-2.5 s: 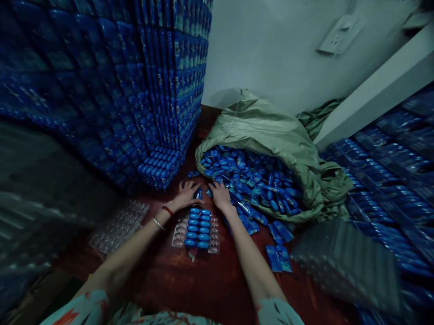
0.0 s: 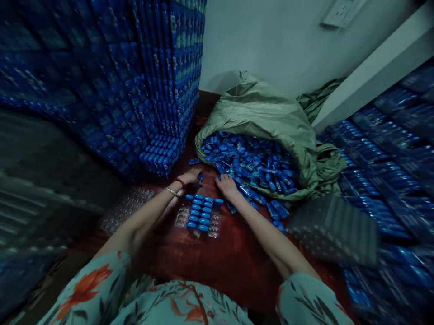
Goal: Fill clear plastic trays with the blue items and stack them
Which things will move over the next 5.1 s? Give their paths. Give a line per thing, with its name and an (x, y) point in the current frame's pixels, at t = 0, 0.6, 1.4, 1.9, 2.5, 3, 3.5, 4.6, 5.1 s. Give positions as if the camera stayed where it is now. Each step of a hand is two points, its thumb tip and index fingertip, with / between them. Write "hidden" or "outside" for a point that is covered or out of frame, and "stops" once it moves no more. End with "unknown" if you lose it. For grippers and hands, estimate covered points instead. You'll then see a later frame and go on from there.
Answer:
blue packet: (200, 177) (181, 202) (185, 198) (191, 200) stops
blue packet: (220, 177) (221, 207) (216, 203) (219, 206) stops
blue packet: (194, 162) (194, 162) (194, 162) (195, 160) (177, 185) (182, 205) (187, 205) hidden (189, 209)
blue packet: hidden (214, 173) (214, 173) (213, 169) (231, 212) (217, 213) stops
blue packet: hidden hidden hidden hidden hidden hidden hidden (203, 189) (176, 213)
blue packet: hidden hidden hidden hidden hidden hidden hidden (230, 219) (215, 216)
left hand: (202, 183)/(203, 174) (177, 208)/(180, 204) (178, 207)/(190, 201) (195, 162)/(192, 157) (173, 190)/(176, 184) (178, 209)/(183, 202) (185, 211)/(191, 211) (202, 190)/(206, 183) (168, 216)/(176, 211)
right hand: (221, 182)/(215, 178) (226, 213)/(223, 206) (218, 209)/(212, 206) (211, 173)/(211, 169) (235, 215)/(237, 207) (226, 220)/(213, 213) (223, 219)/(215, 209) (232, 225)/(231, 221) (219, 221)/(212, 222)

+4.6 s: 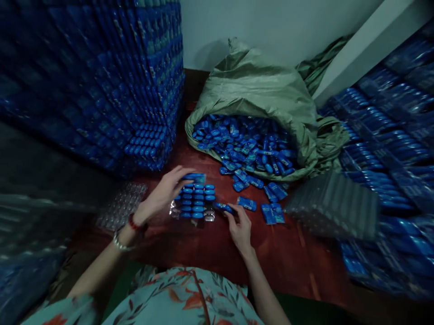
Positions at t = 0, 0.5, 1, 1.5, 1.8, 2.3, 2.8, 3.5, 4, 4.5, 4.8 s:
clear plastic tray: (193, 204) (193, 204) (193, 204) (193, 204) (198, 207) (204, 219) (197, 217) stops
blue packet: (195, 179) (169, 205) (176, 208) (180, 203) (180, 205) (179, 209) (179, 213) stops
blue packet: (224, 208) (208, 206) (211, 213) (213, 212) (214, 222) stops
blue packet: hidden hidden hidden hidden hidden hidden hidden (192, 158) (170, 221) (178, 220) (179, 220)
blue packet: hidden hidden hidden hidden hidden hidden hidden (200, 178) (226, 228) (215, 229) (216, 229)
handful of blue packets: (273, 214) (273, 214) (273, 214) (273, 214) (270, 206) (215, 176) (198, 171) hidden hidden hidden hidden
left hand: (192, 180)/(196, 173) (161, 209)/(169, 203) (171, 215)/(183, 207) (176, 212)/(183, 212) (185, 202)/(188, 187) (194, 197)/(198, 187) (191, 163)/(194, 157) (194, 162)/(195, 156) (164, 225)/(167, 220) (173, 226)/(183, 225) (173, 230)/(184, 226)
right hand: (228, 212)/(227, 208) (214, 209)/(207, 210) (218, 217)/(209, 214) (214, 219)/(207, 210) (258, 200)/(265, 191) (216, 180)/(216, 175) (201, 164)/(201, 158) (198, 178)/(200, 169) (232, 234)/(231, 228) (223, 236)/(210, 229) (223, 237)/(210, 226)

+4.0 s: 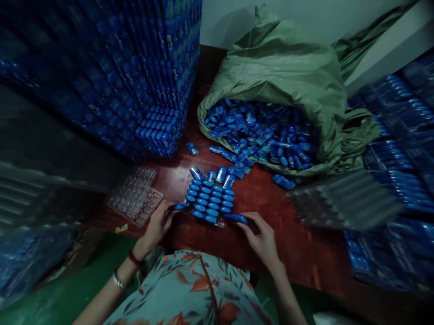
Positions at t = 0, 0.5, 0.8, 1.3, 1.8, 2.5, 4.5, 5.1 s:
clear plastic tray: (209, 203) (209, 203) (209, 203) (209, 203) (209, 203) (209, 203) (146, 113) (151, 110)
blue packet: (236, 218) (224, 217) (225, 218) (224, 218) (224, 218) (224, 218) hidden hidden
blue packet: (196, 173) (196, 173) (196, 173) (200, 173) (189, 163) (186, 214) hidden hidden
blue packet: (212, 177) (212, 177) (212, 177) (211, 175) (212, 170) (222, 227) hidden hidden
left hand: (174, 210)/(177, 205) (183, 212)/(192, 211) (182, 216)/(193, 212) (197, 173)/(205, 177) (191, 167)/(192, 163) (178, 218)/(189, 215) (161, 133)/(135, 125) (145, 184)/(134, 172)
right hand: (242, 224)/(241, 218) (232, 225)/(219, 217) (231, 226)/(219, 214) (214, 178)/(210, 169) (213, 174)/(215, 168) (232, 236)/(219, 228) (163, 96)/(171, 84) (166, 150)/(165, 147)

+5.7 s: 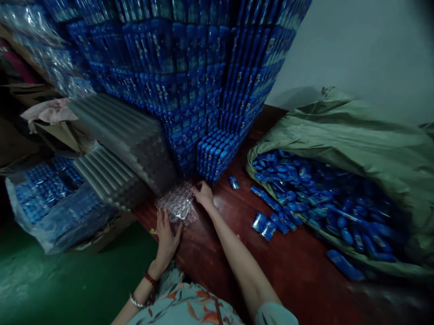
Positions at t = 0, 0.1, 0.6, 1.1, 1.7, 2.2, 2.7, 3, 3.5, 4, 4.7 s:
clear plastic tray: (178, 203) (179, 202) (230, 229) (244, 257) (256, 243) stops
blue packet: (259, 222) (259, 222) (259, 222) (259, 222) (258, 212) (230, 212) (230, 221) (237, 221) (242, 224) (245, 229) (243, 226)
blue packet: (269, 230) (269, 230) (269, 230) (269, 230) (280, 239) (281, 250) (264, 247) (257, 239) (257, 234) stops
left hand: (181, 222)/(165, 207) (181, 222)/(165, 207) (194, 222)/(190, 205) (246, 284)/(259, 245) (260, 216)/(264, 212) (234, 204)/(234, 198) (229, 223)/(229, 219) (235, 222)/(238, 224) (239, 224)/(245, 221) (237, 228)/(240, 228) (233, 225)/(240, 225)
right hand: (192, 189)/(196, 185) (195, 188)/(197, 184) (253, 230)/(256, 234) (282, 245)/(276, 235) (282, 243)/(279, 239) (282, 255)/(285, 244) (263, 249)/(264, 243) (257, 241)/(257, 238) (258, 237)/(258, 238) (258, 240)/(252, 236) (255, 238)/(248, 230)

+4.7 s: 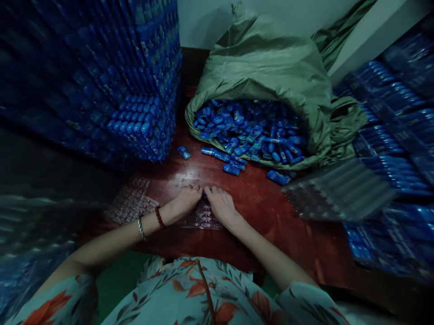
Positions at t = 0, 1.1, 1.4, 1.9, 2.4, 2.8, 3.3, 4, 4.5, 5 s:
blue packet: (184, 153) (178, 166) (184, 191) (196, 194) stops
blue packet: (209, 152) (219, 158) (218, 197) (208, 196) stops
blue packet: hidden hidden (223, 160) (223, 160) (223, 160) (218, 158) (180, 197) (196, 203) (193, 202) (192, 209)
blue packet: hidden hidden (231, 173) (231, 173) (231, 172) (237, 182) (207, 203) (209, 204) (204, 209) (204, 209)
left hand: (193, 195)/(199, 191) (181, 166)/(181, 159) (183, 193)/(184, 184) (193, 199)/(203, 195) (209, 169)/(210, 167) (216, 161)/(219, 154) (179, 197)/(176, 189) (191, 211)/(200, 205) (186, 210)/(198, 201) (198, 141)/(194, 131)
right hand: (213, 196)/(207, 192) (223, 163)/(222, 156) (226, 199)/(224, 193) (212, 200)/(203, 196) (231, 179)/(228, 170) (234, 186)/(232, 177) (219, 209)/(205, 201) (216, 211)/(201, 201) (254, 157)/(255, 145) (278, 112)/(286, 110)

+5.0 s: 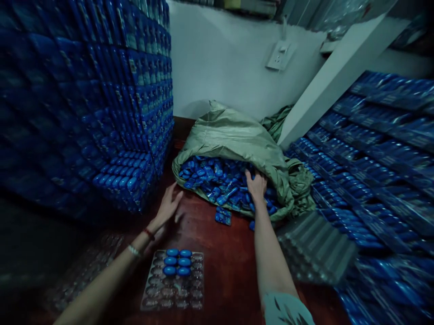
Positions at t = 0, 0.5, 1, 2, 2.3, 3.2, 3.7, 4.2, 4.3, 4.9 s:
blue packet: hidden hidden hidden hidden hidden hidden (161, 232) (156, 321) (160, 315) (165, 313)
blue packet: hidden hidden hidden hidden hidden hidden hidden (208, 250) (207, 255) (218, 276)
bunch of blue packets: (227, 185) (219, 181) (208, 202) (192, 223) (188, 219) (190, 228) stops
left hand: (182, 193)/(179, 183) (180, 170)/(180, 166) (192, 183)/(194, 176) (176, 222)/(176, 218) (182, 236)/(182, 220) (147, 253)/(149, 251) (163, 237)/(166, 230) outside/(157, 313) outside/(163, 310) outside/(171, 312)
right hand: (248, 171)/(254, 168) (235, 166)/(235, 163) (217, 181)/(217, 174) (200, 239)/(192, 235) (194, 245)/(187, 232) (206, 283)/(195, 275) (197, 246)/(189, 236) (208, 248)/(202, 237) (207, 252)/(202, 244) (219, 281)/(217, 268)

